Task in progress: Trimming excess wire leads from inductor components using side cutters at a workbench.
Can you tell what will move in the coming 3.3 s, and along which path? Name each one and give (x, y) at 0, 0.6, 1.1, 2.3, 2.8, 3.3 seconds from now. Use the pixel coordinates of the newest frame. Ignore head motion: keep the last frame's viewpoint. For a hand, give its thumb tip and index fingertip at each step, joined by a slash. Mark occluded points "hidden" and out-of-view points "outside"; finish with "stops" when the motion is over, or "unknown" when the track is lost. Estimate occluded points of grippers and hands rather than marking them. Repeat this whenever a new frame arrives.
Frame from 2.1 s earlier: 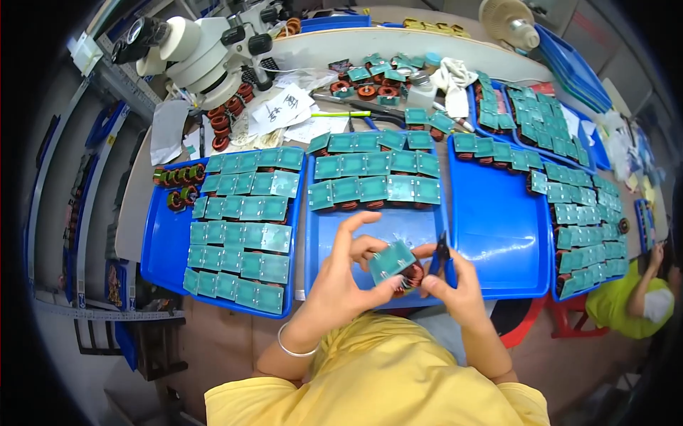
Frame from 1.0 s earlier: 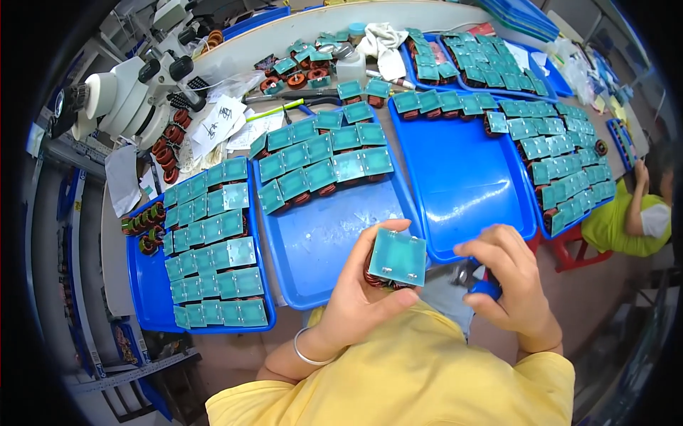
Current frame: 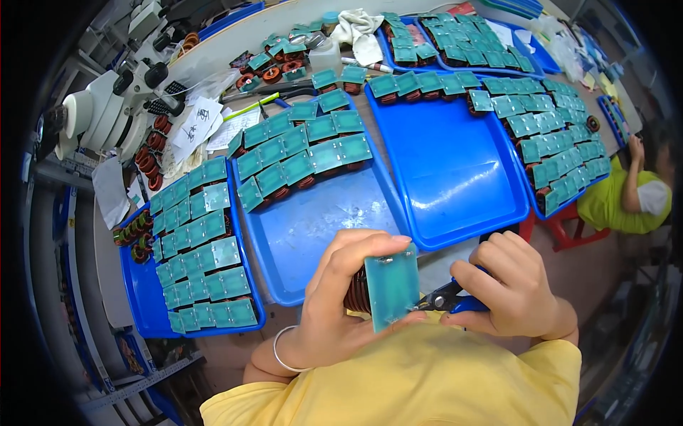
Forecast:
blue-handled side cutters: (450, 300) (457, 297) (464, 272) (467, 287) stops
copper coil inductor with green board: (386, 286) (419, 274) (421, 293) (442, 304) (439, 308) (446, 305)
left hand: (426, 318)/(399, 240) (436, 313)/(424, 235) (425, 329)/(417, 254) (439, 336)/(446, 268) (439, 338)/(445, 271) (441, 332)/(450, 267)
right hand: (438, 328)/(460, 271) (443, 323)/(462, 277) (455, 295)/(475, 251) (452, 317)/(480, 267) (456, 309)/(480, 268) (455, 310)/(478, 268)

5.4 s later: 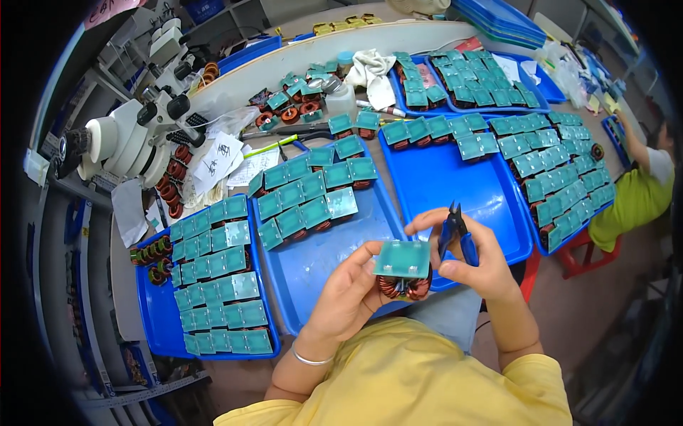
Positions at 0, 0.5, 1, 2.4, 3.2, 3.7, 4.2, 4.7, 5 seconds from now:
blue-handled side cutters: (456, 231) (439, 261) (442, 290) (455, 323) (471, 301) (476, 305) (476, 299) (475, 309) (470, 304)
copper coil inductor with green board: (403, 266) (395, 270) (375, 280) (424, 303) (437, 324) (447, 329) (455, 319) stops
left hand: (371, 259)/(395, 246) (408, 298)/(388, 243) (410, 308)/(374, 238) (435, 340)/(419, 261) (436, 354)/(432, 290) (440, 354)/(446, 293) (449, 354)/(445, 292) (451, 357)/(456, 292) (452, 351)/(458, 291)
right hand: (431, 270)/(419, 229) (401, 292)/(418, 237) (438, 309)/(448, 265) (446, 349)/(468, 300) (464, 320)/(487, 282) (467, 321)/(492, 289) (465, 322)/(486, 281) (466, 329)/(492, 291) (461, 327)/(487, 292)

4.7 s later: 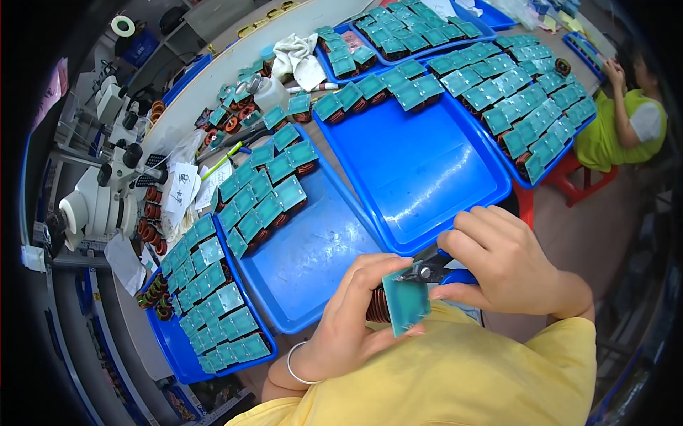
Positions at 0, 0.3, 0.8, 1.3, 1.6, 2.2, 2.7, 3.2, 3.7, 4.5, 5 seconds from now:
blue-handled side cutters: (435, 273) (432, 267) (433, 304) (469, 116) (414, 104) (326, 128) (307, 146) (346, 181) (347, 219) (359, 282) (374, 302)
copper coil inductor with green board: (402, 300) (401, 296) (400, 281) (449, 120) (404, 109) (379, 106) stops
copper coil inductor with green board: (302, 155) (302, 155) (302, 155) (302, 155) (302, 155) (302, 155) (304, 173) (302, 262) (309, 280) (291, 284) (295, 307)
left hand: (424, 331)/(403, 258) (423, 324)/(404, 257) (411, 306)/(404, 236) (419, 225)/(401, 192) (416, 226)/(402, 202) (424, 276)/(432, 264) (326, 238)/(294, 216) (294, 287)/(303, 243) (316, 317)/(316, 248) (333, 310)/(286, 241) (358, 337)/(288, 269)
right hand: (430, 298)/(452, 247) (428, 295)/(450, 249) (444, 305)/(431, 280) (456, 143)/(455, 103) (411, 127)/(402, 95) (336, 151)/(324, 120) (312, 184)/(307, 141) (343, 225)/(341, 199) (335, 311)/(330, 238) (362, 310)/(362, 249) (378, 330)/(379, 267)

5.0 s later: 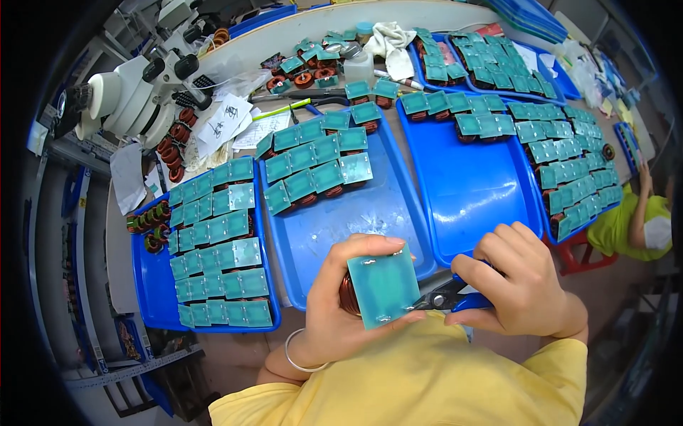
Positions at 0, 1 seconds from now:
blue-handled side cutters: (448, 299) (465, 297)
copper coil inductor with green board: (382, 286) (421, 281)
left hand: (433, 329)/(388, 244) (443, 316)/(433, 251)
right hand: (443, 326)/(463, 267) (453, 321)/(473, 278)

